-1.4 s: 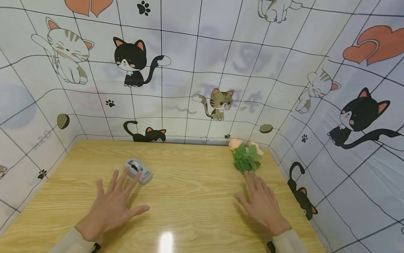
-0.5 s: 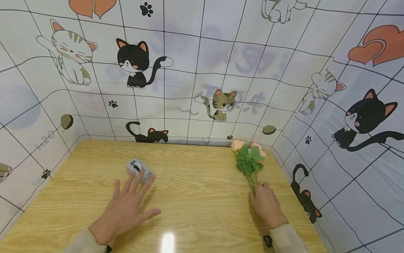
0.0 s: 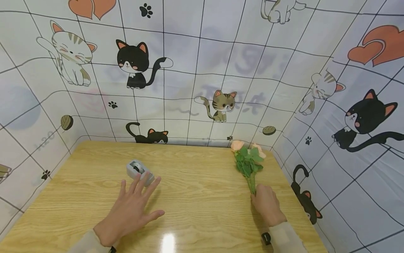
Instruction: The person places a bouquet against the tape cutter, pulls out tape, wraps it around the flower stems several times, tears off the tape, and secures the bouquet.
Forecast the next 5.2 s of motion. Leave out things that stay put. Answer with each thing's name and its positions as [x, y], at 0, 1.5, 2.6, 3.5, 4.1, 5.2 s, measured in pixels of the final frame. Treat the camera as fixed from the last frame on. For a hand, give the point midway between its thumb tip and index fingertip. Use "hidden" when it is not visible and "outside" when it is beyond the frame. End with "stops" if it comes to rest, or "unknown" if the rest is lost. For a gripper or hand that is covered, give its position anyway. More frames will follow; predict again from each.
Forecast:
bouquet of peach and white roses: [249, 164] [227, 160] [200, 161] [192, 163] stops
gray tape dispenser: [140, 171] [140, 171] [140, 171] [140, 171] [142, 173] [149, 181]
left hand: [164, 194] [182, 195] [174, 194] [143, 174] [141, 171] [146, 179]
right hand: [256, 197] [233, 196] [205, 197] [195, 197] [196, 190] [195, 191]

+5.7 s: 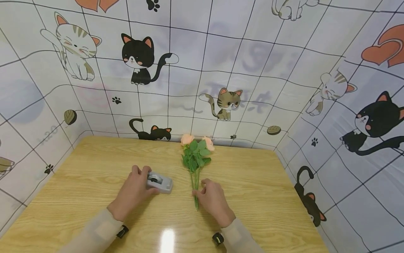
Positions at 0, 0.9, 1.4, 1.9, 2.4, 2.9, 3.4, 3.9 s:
gray tape dispenser: [158, 183] [166, 186] stops
left hand: [157, 182] [166, 186] stops
right hand: [199, 186] [176, 184] [177, 185] [179, 184] [181, 181] [197, 178] [205, 182] [204, 183]

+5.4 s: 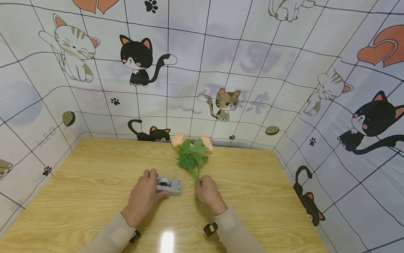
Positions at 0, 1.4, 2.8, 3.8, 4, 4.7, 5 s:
left hand: [165, 186] [165, 186] [198, 190] [197, 193] [195, 194] [196, 197] [197, 198]

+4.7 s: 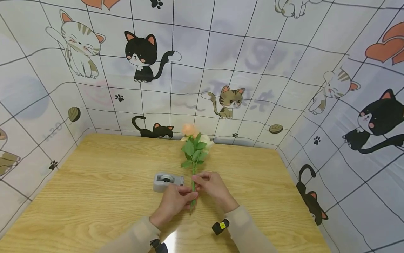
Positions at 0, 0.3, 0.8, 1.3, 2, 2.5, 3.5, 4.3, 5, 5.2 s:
bouquet of peach and white roses: [194, 155] [195, 154] [194, 155] [194, 155] [191, 155] [190, 155] [190, 158] [208, 156] stops
left hand: [199, 194] [200, 195] [197, 194] [196, 194] [197, 194] [195, 195] [170, 179] [170, 179] [196, 188] [203, 191]
right hand: [195, 178] [193, 180] [192, 180] [191, 179] [191, 179] [190, 179] [189, 180] [209, 179] stops

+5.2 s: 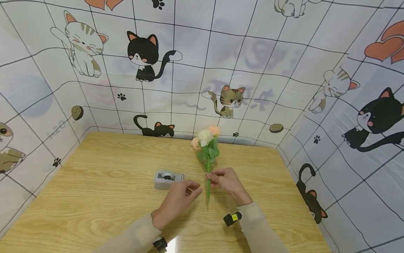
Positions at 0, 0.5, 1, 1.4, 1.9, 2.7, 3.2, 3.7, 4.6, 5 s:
left hand: [204, 189] [213, 195] [212, 194] [209, 193] [208, 193] [207, 190] [208, 191] [209, 193] [206, 193] [204, 193]
right hand: [209, 176] [210, 175] [209, 174] [208, 173] [206, 173] [204, 173] [204, 174] [204, 175] [202, 177] [201, 177]

